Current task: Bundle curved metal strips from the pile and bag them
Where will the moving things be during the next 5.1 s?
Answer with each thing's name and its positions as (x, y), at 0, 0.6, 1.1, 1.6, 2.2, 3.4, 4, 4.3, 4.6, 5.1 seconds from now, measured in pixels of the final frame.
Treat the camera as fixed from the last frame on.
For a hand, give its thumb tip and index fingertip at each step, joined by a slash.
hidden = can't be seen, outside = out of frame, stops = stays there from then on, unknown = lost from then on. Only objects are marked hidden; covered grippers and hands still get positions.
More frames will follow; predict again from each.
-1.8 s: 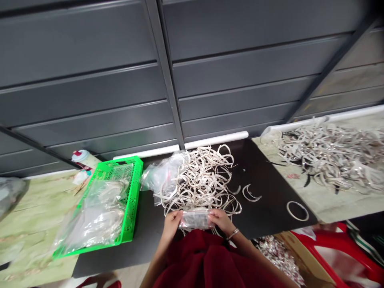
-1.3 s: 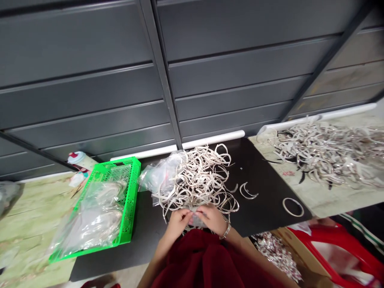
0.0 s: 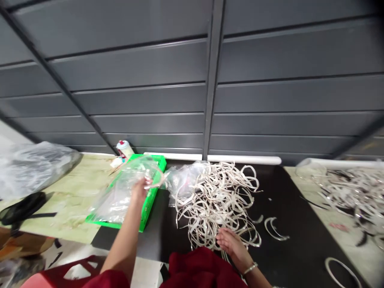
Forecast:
clear bag filled with curved strips: (144, 174) (133, 188) stops
tangled pile of curved metal strips: (219, 202) (219, 202) (219, 201) (218, 200) (226, 194) (221, 202) stops
small bundle of curved metal strips: hidden hidden hidden hidden hidden (192, 226) (174, 226) (163, 208) (169, 211) (171, 209)
left hand: (156, 178)/(156, 183) (183, 210)/(181, 209) (190, 221)/(189, 220) (198, 222)/(194, 218) (207, 212)/(204, 208) (193, 219)/(192, 223) (177, 221)/(175, 221) (171, 210)/(168, 208) (181, 201)/(177, 201) (183, 201)/(181, 202)
right hand: (224, 230)/(222, 231) (231, 224)/(229, 225) (231, 198)/(234, 189) (224, 197)/(222, 194) (227, 216)/(219, 199) (227, 210)/(223, 204) (229, 193)/(228, 185) (205, 190)/(204, 183) (204, 188)/(197, 179) (201, 185)/(199, 184)

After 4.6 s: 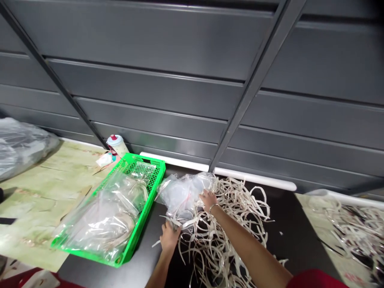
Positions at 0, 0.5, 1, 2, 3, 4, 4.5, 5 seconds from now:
tangled pile of curved metal strips: (225, 232) (225, 232) (229, 230) (234, 232) (231, 227) (236, 230) (239, 231) (242, 233)
small bundle of curved metal strips: (163, 238) (165, 234) (193, 234) (196, 251) (192, 256) stops
left hand: (179, 225)/(173, 223) (180, 224)/(177, 224) (198, 237)/(195, 233) (201, 260)/(200, 251) (197, 267)/(196, 257) (195, 269)/(193, 261) (199, 269)/(196, 260) (198, 267)/(196, 259)
right hand: (206, 208)/(199, 195) (203, 203)/(200, 201) (245, 232)/(240, 227) (266, 235)/(262, 235) (221, 275)/(217, 242) (239, 238)/(244, 242) unknown

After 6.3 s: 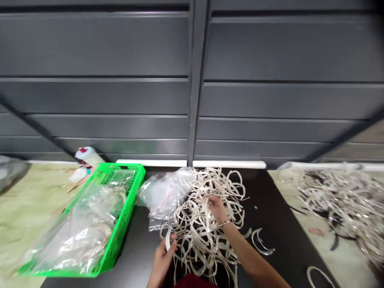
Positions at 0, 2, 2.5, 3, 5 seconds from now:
tangled pile of curved metal strips: (207, 216) (208, 204) (213, 202) (212, 215) hidden
right hand: (204, 201)/(203, 204) (214, 187)/(214, 171) (215, 200)/(211, 187) (211, 231)/(211, 211) unknown

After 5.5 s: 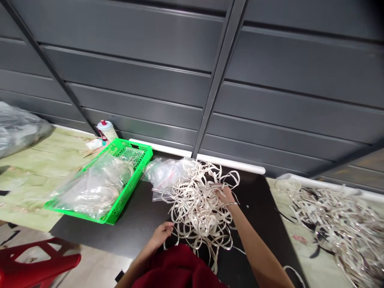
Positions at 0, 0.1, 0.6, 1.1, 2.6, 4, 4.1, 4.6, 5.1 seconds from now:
small bundle of curved metal strips: (168, 234) (169, 233) (170, 233) (170, 232) (174, 220) (171, 208) (165, 203) (182, 238) (175, 232)
left hand: (176, 228)/(174, 226) (176, 229)/(175, 226) (177, 230)/(176, 227) (178, 231)/(177, 229) (176, 213)/(177, 218) (178, 214)/(180, 211) (174, 210)/(175, 206) (191, 239)/(191, 245) (181, 223)/(182, 224)

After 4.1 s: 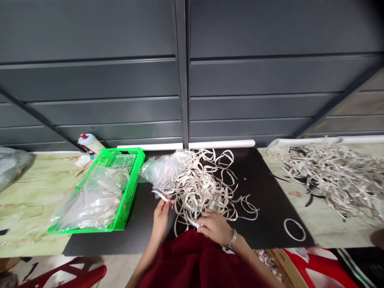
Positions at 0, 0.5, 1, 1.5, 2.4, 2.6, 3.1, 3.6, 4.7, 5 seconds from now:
small bundle of curved metal strips: (163, 197) (186, 223) (178, 219) (173, 215) (180, 204) (182, 208) (178, 214) (172, 214) (169, 213) (169, 212)
left hand: (172, 201)/(173, 197) (194, 221)/(196, 226) (181, 210)/(184, 211) (175, 212)/(179, 212) (185, 209)/(188, 206) (188, 210)/(190, 208) (175, 206)/(178, 206) (169, 204)/(169, 201) unknown
right hand: (197, 225)/(198, 230) (189, 230)/(190, 233) (196, 195)/(190, 193) (199, 198)/(199, 200) (203, 202)/(202, 205) (189, 213)/(191, 216) (188, 216)/(190, 222) (208, 198)/(208, 198) (194, 203)/(192, 202) (186, 210)/(179, 208)

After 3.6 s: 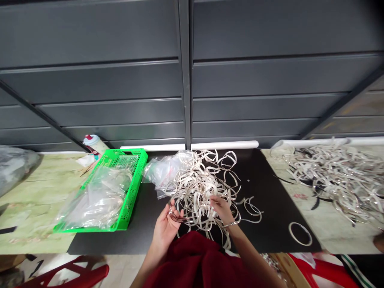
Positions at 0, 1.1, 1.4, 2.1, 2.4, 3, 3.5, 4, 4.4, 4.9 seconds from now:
small bundle of curved metal strips: (175, 216) (172, 214) (172, 213) (163, 205) (168, 207) (180, 216) (182, 211) (185, 212) (184, 210) (185, 218)
right hand: (211, 200)/(211, 200) (196, 204)/(194, 204) (189, 212)/(182, 210) (190, 208)/(187, 211) (196, 205)/(192, 208) (182, 233)/(179, 237) (188, 218)/(190, 223) (193, 213)/(192, 213) (192, 213)/(190, 215) (195, 204)/(189, 206)

